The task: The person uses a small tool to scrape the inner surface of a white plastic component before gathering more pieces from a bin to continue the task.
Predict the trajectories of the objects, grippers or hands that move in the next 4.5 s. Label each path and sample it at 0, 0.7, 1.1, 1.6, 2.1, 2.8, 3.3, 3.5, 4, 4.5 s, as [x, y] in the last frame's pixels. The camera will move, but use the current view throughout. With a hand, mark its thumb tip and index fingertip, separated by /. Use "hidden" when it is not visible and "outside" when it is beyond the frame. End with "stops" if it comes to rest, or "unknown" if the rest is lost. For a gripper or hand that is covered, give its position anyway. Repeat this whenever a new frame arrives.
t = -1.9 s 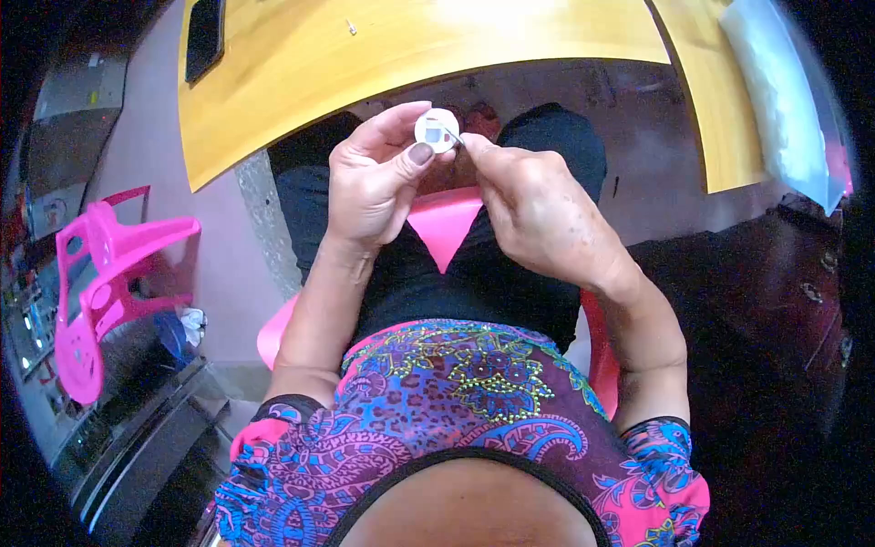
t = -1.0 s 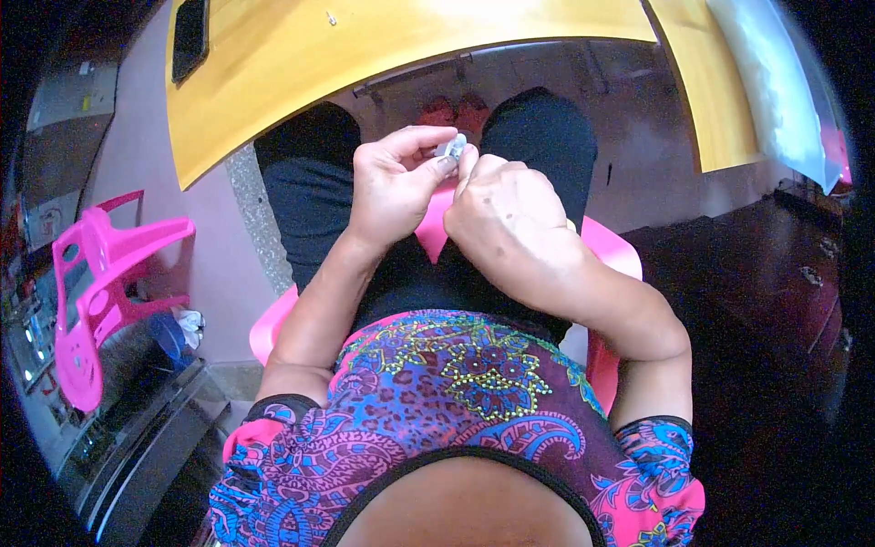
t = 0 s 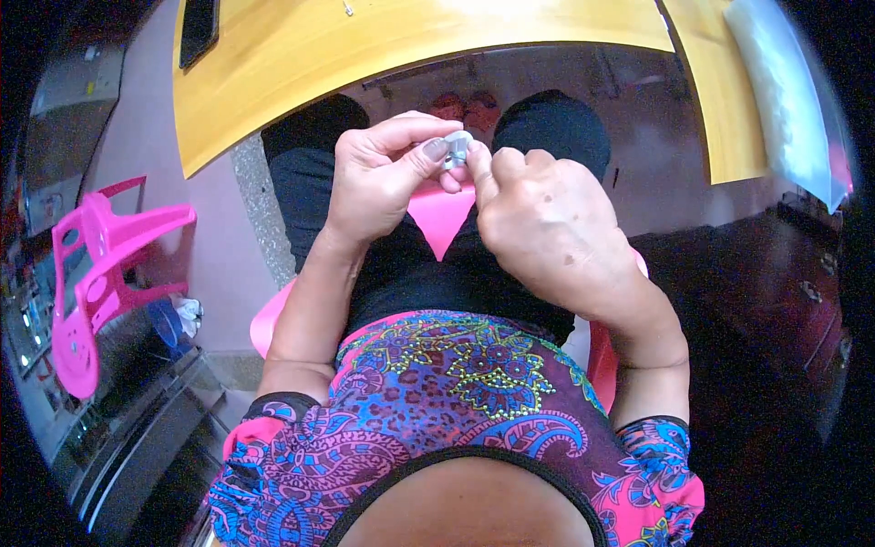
round white plastic component: [457, 148] [434, 130] [431, 125] [445, 136] [449, 142] [438, 119] [445, 129] [440, 117] [432, 125] [424, 130]
yellow-handled screwdriver: [465, 159] [467, 128] [462, 137] [466, 143] [463, 153] [457, 126] [461, 133] [468, 117] [468, 119] [461, 117]
left hand: [447, 145]/[462, 129] [404, 114]/[431, 107] [400, 111]/[426, 106] [418, 123]/[440, 117] [433, 132]/[444, 122] [409, 114]/[428, 99] [422, 122]/[438, 108] [413, 112]/[435, 100] [408, 115]/[434, 110] [399, 115]/[425, 112]
right hand: [505, 203]/[488, 154] [527, 185]/[496, 125] [524, 195]/[494, 138] [512, 195]/[499, 141] [489, 191]/[485, 145] [496, 177]/[488, 160] [490, 181]/[478, 165] [502, 163]/[486, 143] [505, 158]/[497, 146] [500, 153]/[494, 142]

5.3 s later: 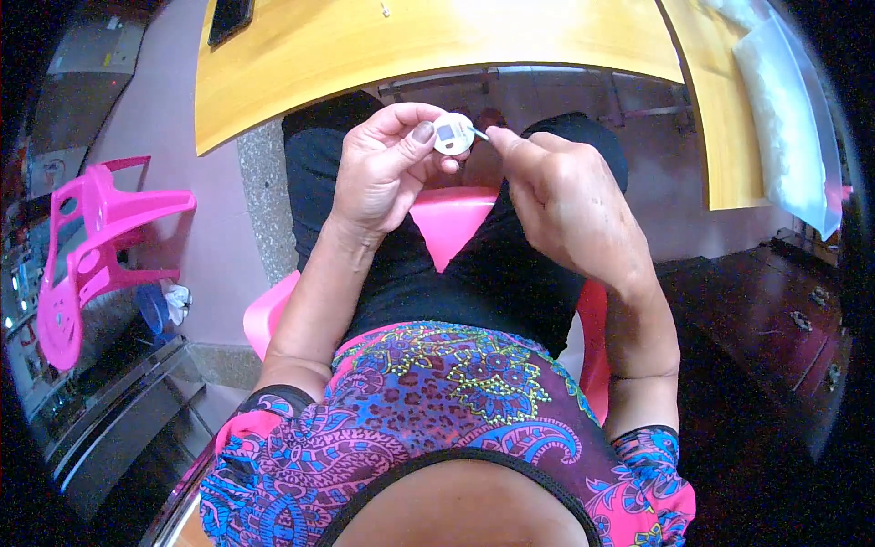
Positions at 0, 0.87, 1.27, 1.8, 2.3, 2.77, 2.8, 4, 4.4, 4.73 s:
round white plastic component: [453, 134] [470, 153] [479, 165] [466, 149] [473, 152] outside outside hidden hidden hidden
yellow-handled screwdriver: [481, 135] [478, 163] [480, 160] [482, 157] [481, 162] [489, 114] [491, 118] [502, 133] stops
left hand: [429, 124]/[446, 115] [461, 149]/[468, 138] [473, 159]/[479, 150] [446, 134]/[462, 128] [463, 145]/[472, 136] outside outside [782, 122]/[755, 90] [741, 120]/[756, 87] [711, 124]/[742, 116]
right hand: [526, 171]/[505, 140] [511, 210]/[514, 191] [514, 214]/[520, 201] [536, 196]/[510, 151] [533, 204]/[506, 167] [528, 164]/[518, 117] [528, 162]/[520, 117] [466, 145]/[467, 143] [470, 151]/[469, 142] [467, 156]/[467, 144]

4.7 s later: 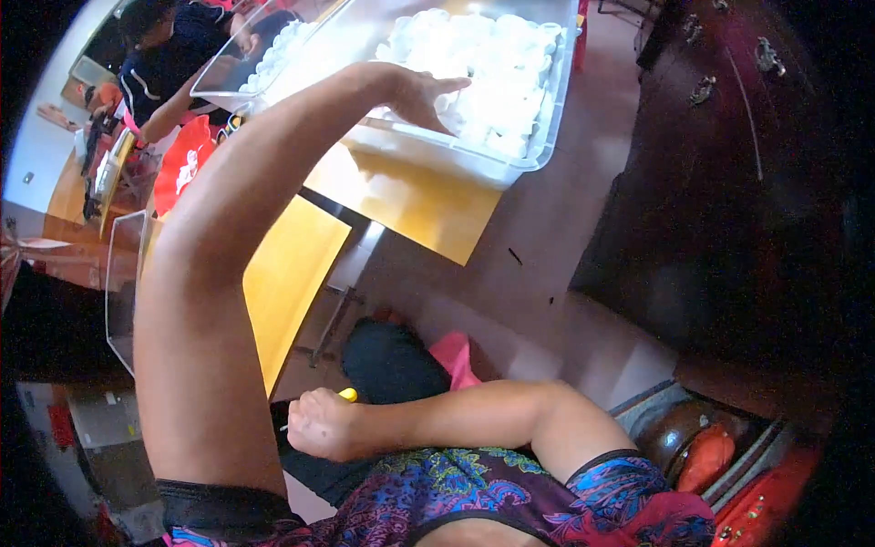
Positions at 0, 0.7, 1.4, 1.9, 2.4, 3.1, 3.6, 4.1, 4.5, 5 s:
yellow-handled screwdriver: [332, 403] [347, 398] [343, 403] [308, 420] [317, 405] [318, 406] [273, 435] [256, 446] [203, 405] [187, 286]
handful of white plastic components: hidden [444, 105] [273, 240] [203, 320] [209, 309] [201, 279] [189, 322] [199, 317] [205, 311] [206, 309]
left hand: [445, 152]/[464, 82] [425, 147]/[451, 103] [324, 54]/[330, 31] [215, 313]/[204, 312] [221, 313]/[190, 296] [218, 298]/[197, 281] [231, 372]/[203, 354] [223, 328]/[178, 304] [231, 320]/[190, 288] [226, 309]/[207, 293]
right hand: [321, 443]/[317, 433] [327, 442]/[329, 436] [336, 436]/[336, 432] [320, 424]/[321, 415] [326, 412]/[326, 406] [332, 406]/[331, 400] [331, 418]/[329, 407] [326, 418]/[317, 414] [284, 372]/[259, 365] [243, 240]/[242, 238]

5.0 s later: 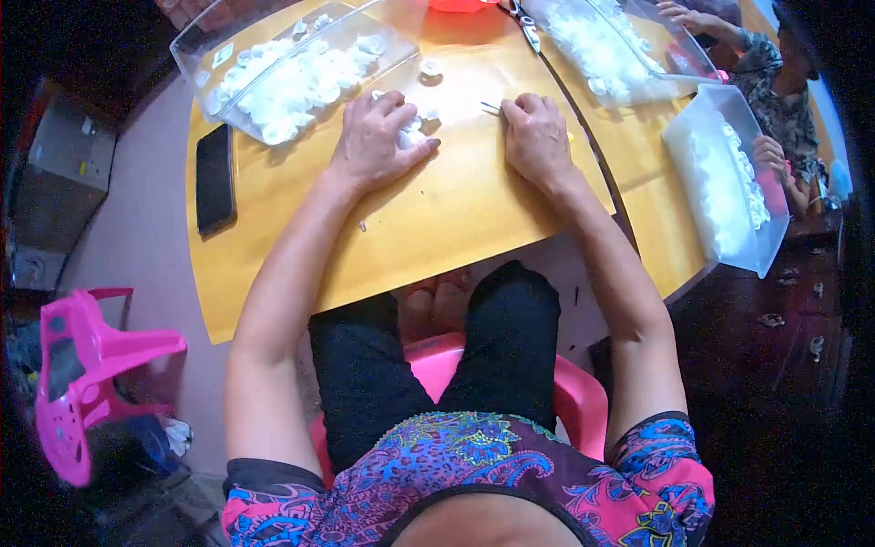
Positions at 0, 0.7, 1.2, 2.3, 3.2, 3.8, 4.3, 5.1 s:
yellow-handled screwdriver: [510, 116] [547, 142] stops
handful of white plastic components: [412, 129] [405, 134] [387, 110] [375, 88] [772, 102] [753, 204] hidden hidden
round white plastic component: [431, 68] [413, 79] hidden hidden hidden hidden hidden hidden
clear plastic bin of white parts: [612, 48] [612, 48] [612, 48] [612, 48] [612, 48] [612, 48] [631, 45] [616, 41]
left hand: [435, 150]/[420, 115] [417, 143]/[399, 126] [405, 116]/[395, 96] [396, 87]/[377, 80] [794, 123]/[769, 98] [761, 229]/[772, 203] [506, 245]/[513, 221] [624, 67]/[627, 32]
right hand: [514, 120]/[512, 116] [416, 94]/[409, 81] [392, 86]/[381, 81] [408, 77]/[393, 70] [785, 116]/[777, 109] [768, 188]/[763, 180] [693, 75]/[682, 67] [646, 42]/[653, 50]

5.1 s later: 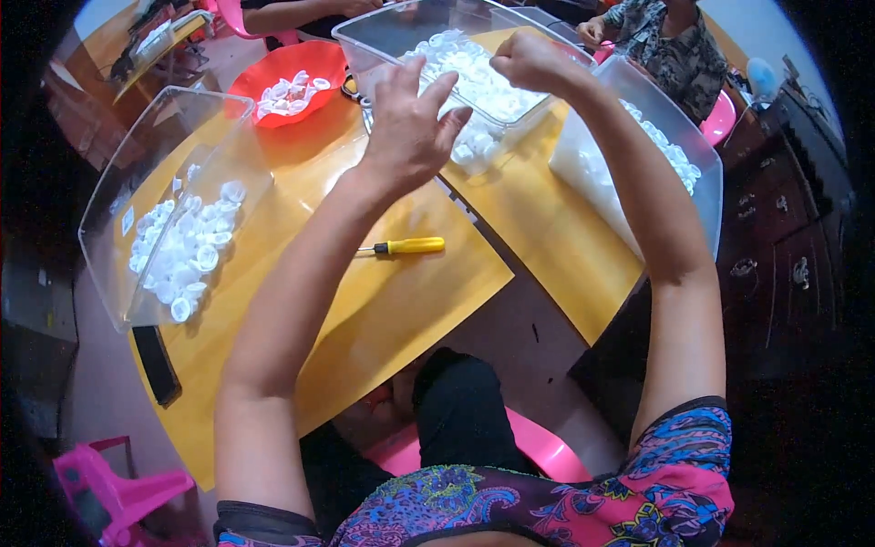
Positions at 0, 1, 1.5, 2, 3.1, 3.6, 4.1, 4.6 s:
yellow-handled screwdriver: [399, 248] [399, 248] [399, 248] hidden [373, 256] [410, 381] [396, 522] [381, 487]
clear plastic bin of white parts: [462, 79] [490, 140] stops
handful of white plastic components: hidden hidden [446, 48] [279, 228] [272, 263] stops
round white plastic component: hidden hidden hidden hidden [323, 321] [320, 368] [374, 468] [331, 456]
left hand: [462, 117]/[453, 74] [476, 144]/[477, 89] [407, 57]/[390, 54] [247, 225]/[248, 212] [317, 332]/[306, 311] [319, 383]/[316, 351] [354, 476]/[369, 449] [327, 467]/[319, 436]
right hand: [491, 66]/[504, 70] [457, 109]/[447, 100] [447, 57]/[459, 55] [270, 252]/[276, 228] [386, 245]/[380, 231] [408, 340]/[390, 330] [383, 481]/[373, 463] [385, 456]/[368, 453]

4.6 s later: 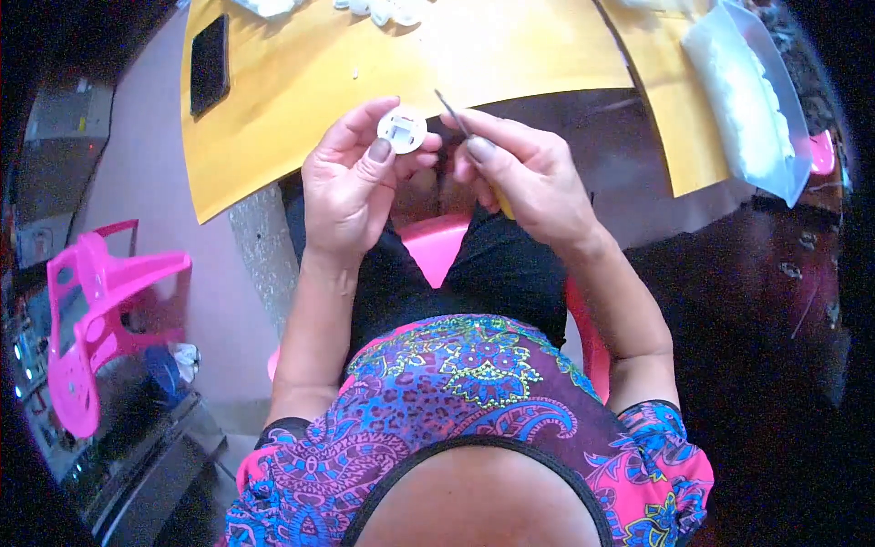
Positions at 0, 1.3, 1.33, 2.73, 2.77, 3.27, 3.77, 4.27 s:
yellow-handled screwdriver: [476, 148] [439, 157] stops
round white plastic component: [402, 130] [417, 147] [416, 147] [421, 152] [421, 152] [423, 151] [427, 153] [429, 155]
left hand: [391, 140]/[399, 101] [404, 156]/[416, 120] [404, 157]/[416, 120] [410, 162]/[422, 130] [410, 161]/[421, 129] [414, 159]/[423, 126] stops
right hand: [472, 149]/[448, 147] [483, 181]/[445, 147] [482, 181]/[444, 147] [482, 186]/[441, 141] [481, 185]/[441, 140] [491, 182]/[446, 144] [486, 191]/[451, 147] [486, 188]/[448, 142]

